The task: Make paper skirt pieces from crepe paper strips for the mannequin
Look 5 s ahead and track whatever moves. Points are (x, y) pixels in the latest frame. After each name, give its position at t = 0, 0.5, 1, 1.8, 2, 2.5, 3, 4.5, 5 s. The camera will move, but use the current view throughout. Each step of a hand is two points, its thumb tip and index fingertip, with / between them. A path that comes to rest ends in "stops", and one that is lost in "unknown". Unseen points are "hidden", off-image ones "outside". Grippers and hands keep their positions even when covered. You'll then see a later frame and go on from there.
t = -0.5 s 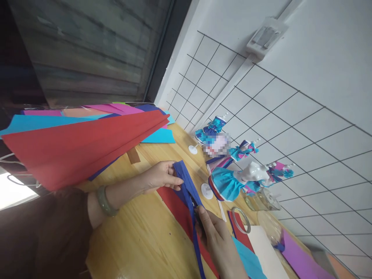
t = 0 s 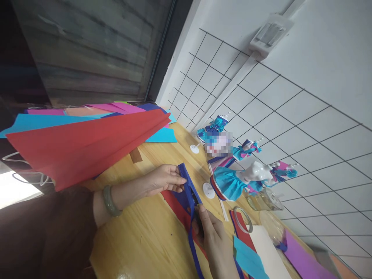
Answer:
dark blue crepe paper sheet: (195, 195) (193, 193) (194, 191) (198, 194) (199, 194) (198, 193) (199, 195) (199, 210) (192, 198)
narrow dark blue crepe paper strip: (192, 243) (188, 241) (188, 240) (194, 243) (194, 243) (193, 242) (194, 241) (199, 244) (187, 196)
black and yellow thread snips: (196, 205) (193, 199) (194, 197) (194, 199) (195, 199) (196, 199) (198, 203) (213, 201) (199, 203)
left hand: (188, 181)/(186, 178) (188, 182)/(186, 179) (188, 184)/(186, 179) (189, 187)/(186, 181) (189, 184)/(187, 180) (189, 186)/(187, 181) (188, 168)/(186, 177) (186, 172)/(180, 173) (185, 168)/(179, 170)
right hand: (199, 204)/(198, 230) (199, 198)/(196, 221) (198, 197)/(198, 218) (198, 197)/(203, 217) (197, 197)/(202, 216) (200, 197)/(201, 217) (201, 196)/(201, 215) (200, 204)/(208, 212) (187, 205)/(192, 212)

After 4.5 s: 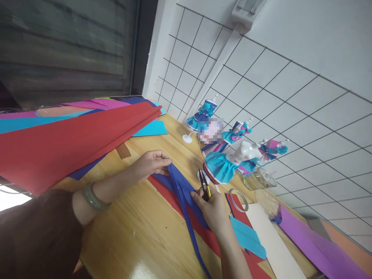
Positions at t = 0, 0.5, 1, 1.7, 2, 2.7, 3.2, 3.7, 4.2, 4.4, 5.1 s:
dark blue crepe paper sheet: (191, 197) (183, 186) (184, 185) (184, 184) (181, 183) stops
narrow dark blue crepe paper strip: (190, 229) (177, 185) (178, 183) (187, 228) (188, 227) (176, 188) (183, 221) (185, 219) (185, 222) (184, 222) (189, 225)
black and yellow thread snips: (205, 186) (191, 190) (190, 192) (192, 188) (190, 188) (193, 187) (192, 188) (192, 188) (190, 188) (189, 189) (192, 188)
left hand: (173, 161)/(168, 163) (173, 157)/(167, 160) (172, 158)/(166, 160) (174, 160)/(170, 155) (174, 164)/(171, 154) (175, 161)/(172, 149) (174, 161)/(169, 152) (173, 164)/(173, 164) (171, 159)/(170, 165) (171, 158)/(169, 164) (175, 167)/(175, 165)
right hand: (192, 191)/(200, 197) (179, 194)/(184, 200) (181, 192)/(182, 195) (179, 191)/(185, 196) (178, 192)/(184, 197) (178, 191)/(187, 197) (176, 192)/(185, 198) (177, 192)/(185, 197) (176, 194)/(184, 199) (175, 194)/(183, 199) (179, 191)/(186, 200)

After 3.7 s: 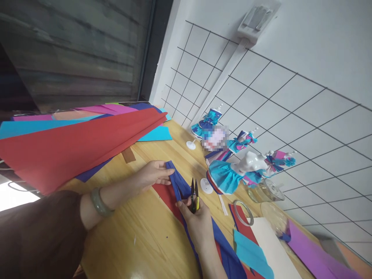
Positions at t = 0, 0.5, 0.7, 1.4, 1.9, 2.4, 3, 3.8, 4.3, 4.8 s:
dark blue crepe paper sheet: (184, 188) (183, 190) (182, 190) (184, 190) (193, 194) stops
narrow dark blue crepe paper strip: (187, 229) (187, 232) (186, 232) (191, 236) (183, 234) (184, 234) (181, 234) (185, 236) (184, 237) (184, 234)
black and yellow thread snips: (195, 196) (193, 196) (192, 197) (195, 196) (186, 203) (187, 204) (186, 198) (186, 194) stops
left hand: (177, 170)/(176, 170) (175, 166)/(174, 171) (175, 165)/(172, 171) (179, 174)/(178, 172) (179, 179)/(180, 171) (178, 171)/(178, 172) (180, 183)/(180, 178) stops
right hand: (180, 200)/(188, 206) (179, 202)/(187, 207) (177, 202)/(185, 208) (181, 199)/(189, 208) (190, 194)/(182, 216) (191, 194)/(183, 216) (189, 191)/(176, 211) (188, 193)/(189, 211) (187, 193)/(191, 212) (188, 192)/(193, 211)

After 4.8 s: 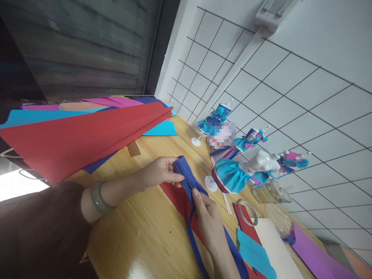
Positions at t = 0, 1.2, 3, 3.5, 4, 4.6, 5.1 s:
dark blue crepe paper sheet: (201, 189) (188, 165) (189, 191) (189, 191) (188, 189) (188, 190) (189, 193)
narrow dark blue crepe paper strip: (189, 231) (191, 219) (182, 219) stops
left hand: (186, 179)/(187, 173) (182, 161)/(183, 148) (172, 155)/(177, 133) (174, 155)/(176, 131) stops
right hand: (194, 189)/(198, 208) (187, 167)/(185, 187) (183, 165)/(188, 185) unknown

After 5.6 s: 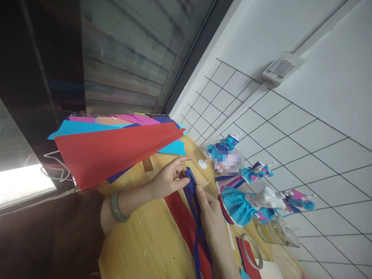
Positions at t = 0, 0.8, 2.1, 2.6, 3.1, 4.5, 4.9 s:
dark blue crepe paper sheet: (199, 219) (202, 229) (203, 230) (202, 232) (214, 267) stops
narrow dark blue crepe paper strip: (196, 245) (198, 246) (193, 244) (191, 244) (193, 265) hidden outside
black and yellow thread snips: hidden hidden hidden hidden (222, 214) outside outside
right hand: (197, 186)/(201, 207) (196, 183)/(196, 200) (195, 185)/(198, 201) (197, 184)/(202, 204) (236, 234)/(225, 236) unknown

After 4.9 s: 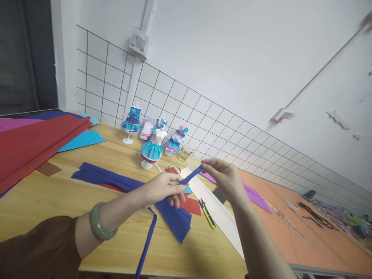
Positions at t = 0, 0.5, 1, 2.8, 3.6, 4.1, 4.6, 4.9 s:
narrow dark blue crepe paper strip: (154, 217) (159, 197) (159, 224) hidden (149, 201) (144, 210) (129, 206) (140, 211)
left hand: (189, 186)/(189, 187) (164, 200)/(161, 211) (157, 232)/(153, 240) (115, 168)/(121, 170) (126, 196)/(124, 201) unknown
right hand: (202, 164)/(201, 164) (229, 170)/(227, 170) (174, 213)/(172, 208) unknown

